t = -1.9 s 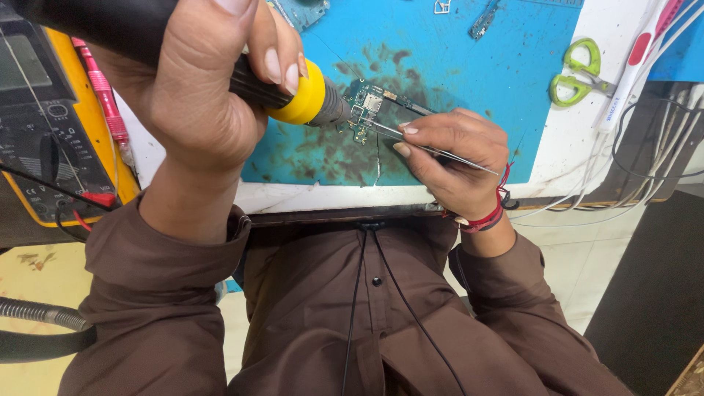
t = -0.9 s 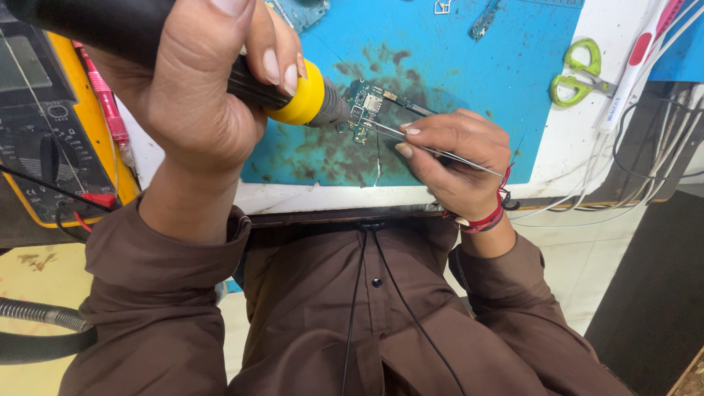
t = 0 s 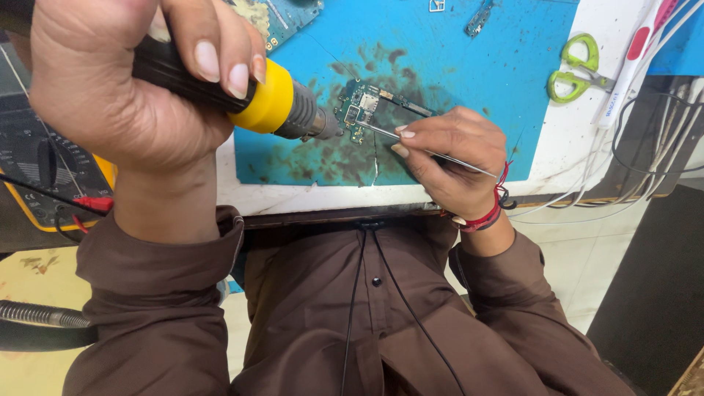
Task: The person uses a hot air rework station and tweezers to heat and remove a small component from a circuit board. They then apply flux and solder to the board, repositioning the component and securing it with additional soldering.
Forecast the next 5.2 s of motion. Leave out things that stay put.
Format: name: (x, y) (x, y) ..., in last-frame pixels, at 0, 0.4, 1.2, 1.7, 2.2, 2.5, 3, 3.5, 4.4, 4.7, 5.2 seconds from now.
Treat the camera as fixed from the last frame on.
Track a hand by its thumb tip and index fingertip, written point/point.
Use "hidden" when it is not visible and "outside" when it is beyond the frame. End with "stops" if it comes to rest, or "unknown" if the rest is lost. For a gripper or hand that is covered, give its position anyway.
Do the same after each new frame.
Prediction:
black and yellow hot air gun: (185, 73) (187, 74) (192, 75) (134, 184) hidden hidden hidden hidden hidden hidden hidden
metal tweezers: (428, 150) (426, 148) (437, 140) (454, 123) (444, 132) (436, 128) (449, 127) (400, 187) (452, 158) stops
small green circuit board: (368, 107) (368, 107) (368, 107) (368, 107) (368, 107) (368, 107) (357, 115) (346, 125) (349, 113) (347, 113) (353, 133)
left hand: outside/(168, 16) (143, 3)/(172, 29) (142, 17)/(171, 44) outside/(19, 161) outside outside (122, 249)/(143, 223) (353, 178)/(335, 173) (325, 169)/(323, 153) (334, 159)/(332, 143) (334, 171)/(335, 160)
right hand: (398, 147)/(406, 141) (397, 145)/(406, 138) (411, 139)/(428, 124) (433, 118)/(446, 99) (423, 126)/(432, 107) (420, 127)/(427, 109) (415, 131)/(434, 99) (383, 197)/(387, 175) (445, 166)/(446, 132) (437, 154)/(446, 131) (429, 156)/(443, 135)

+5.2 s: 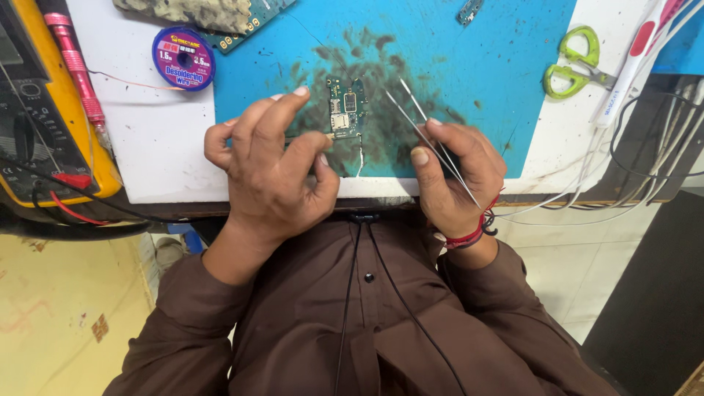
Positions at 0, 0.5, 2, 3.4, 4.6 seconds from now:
metal tweezers: (437, 145) (420, 147) (416, 144) (417, 145) (418, 138)
right hand: (418, 146)/(432, 124) (401, 137)/(411, 127) (395, 136)/(406, 126) (394, 137)/(405, 127) (406, 134)/(412, 123)

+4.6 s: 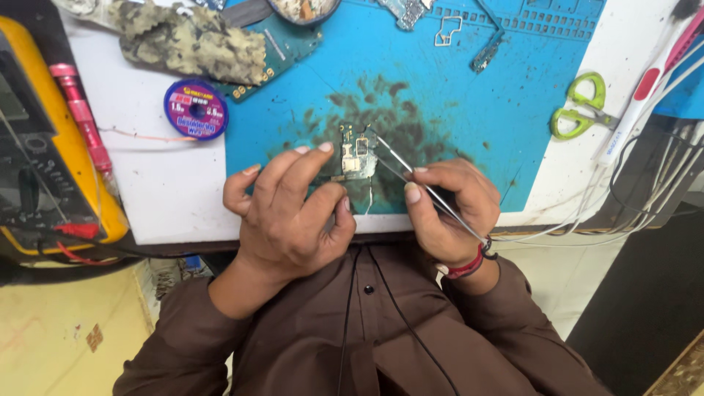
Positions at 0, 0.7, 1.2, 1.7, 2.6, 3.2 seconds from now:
metal tweezers: (427, 187) (430, 187) (427, 188) (428, 189) (423, 187) (444, 183)
left hand: (340, 197)/(333, 192) (339, 193)/(332, 188) (340, 195)/(333, 190) (342, 194)/(332, 189) (351, 191)/(337, 180) (332, 197)/(313, 181)
right hand: (414, 182)/(422, 173) (413, 178)/(423, 168) (409, 178)/(419, 168) (409, 177)/(419, 170) (406, 178)/(414, 171) (435, 182)/(431, 154)

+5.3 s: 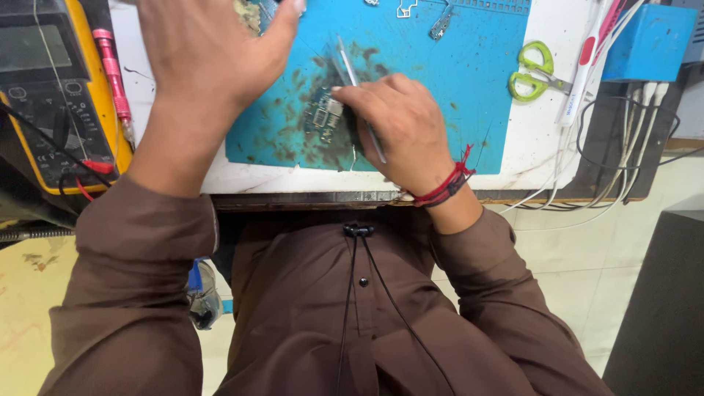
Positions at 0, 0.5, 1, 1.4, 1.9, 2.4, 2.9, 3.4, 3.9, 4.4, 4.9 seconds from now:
metal tweezers: (360, 101) (431, 118) (361, 138) (355, 135) (353, 134) (354, 131) (361, 133) (401, 128) (395, 139) (383, 143) (378, 142)
round metal flux tin: hidden (291, 6) (304, 100) (310, 104) (312, 106) (312, 106) (311, 105) (264, 24) stops
right hand: (360, 113)/(341, 90) (417, 126)/(428, 103) (347, 139)/(355, 127) (342, 136)/(350, 123) (339, 139)/(348, 124) (340, 136)/(349, 119) (347, 139)/(356, 122) (392, 129)/(403, 115) (379, 136)/(389, 126) (365, 138)/(377, 129) (358, 139)/(370, 129)

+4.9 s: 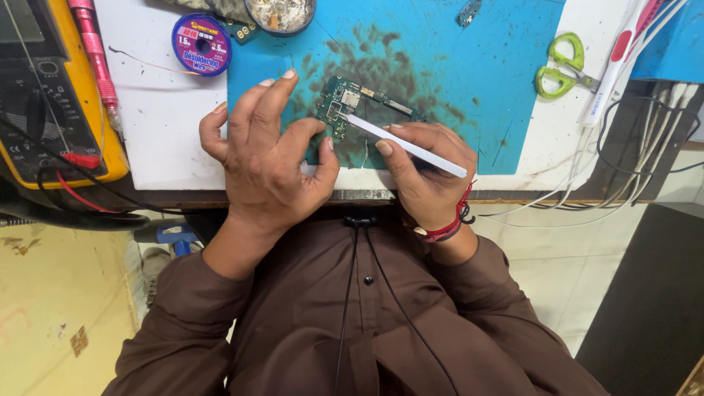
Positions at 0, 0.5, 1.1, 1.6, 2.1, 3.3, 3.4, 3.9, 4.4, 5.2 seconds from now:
metal tweezers: (403, 144) (402, 144) (401, 144) (401, 143) (400, 144) (404, 145) (403, 147) (404, 147) (407, 145) (390, 162)

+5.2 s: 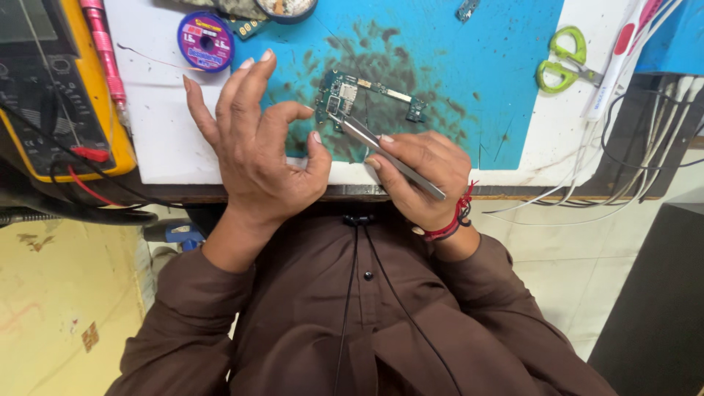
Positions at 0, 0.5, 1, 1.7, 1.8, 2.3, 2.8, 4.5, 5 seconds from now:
metal tweezers: (388, 157) (382, 158) (376, 161) (388, 156) (400, 151) (389, 134) (386, 133) (386, 137) (325, 173)
left hand: (314, 135)/(303, 121) (312, 137)/(308, 125) (313, 137)/(309, 124) (309, 137)/(304, 122) (298, 151)/(291, 127) outside outside unknown
right hand: (370, 159)/(384, 139) (365, 159)/(378, 143) (360, 160)/(370, 146) (377, 159)/(390, 143) (383, 154)/(392, 136) (356, 151)/(375, 120) (354, 151)/(372, 123) (373, 147)/(372, 130) (324, 191)/(316, 191)

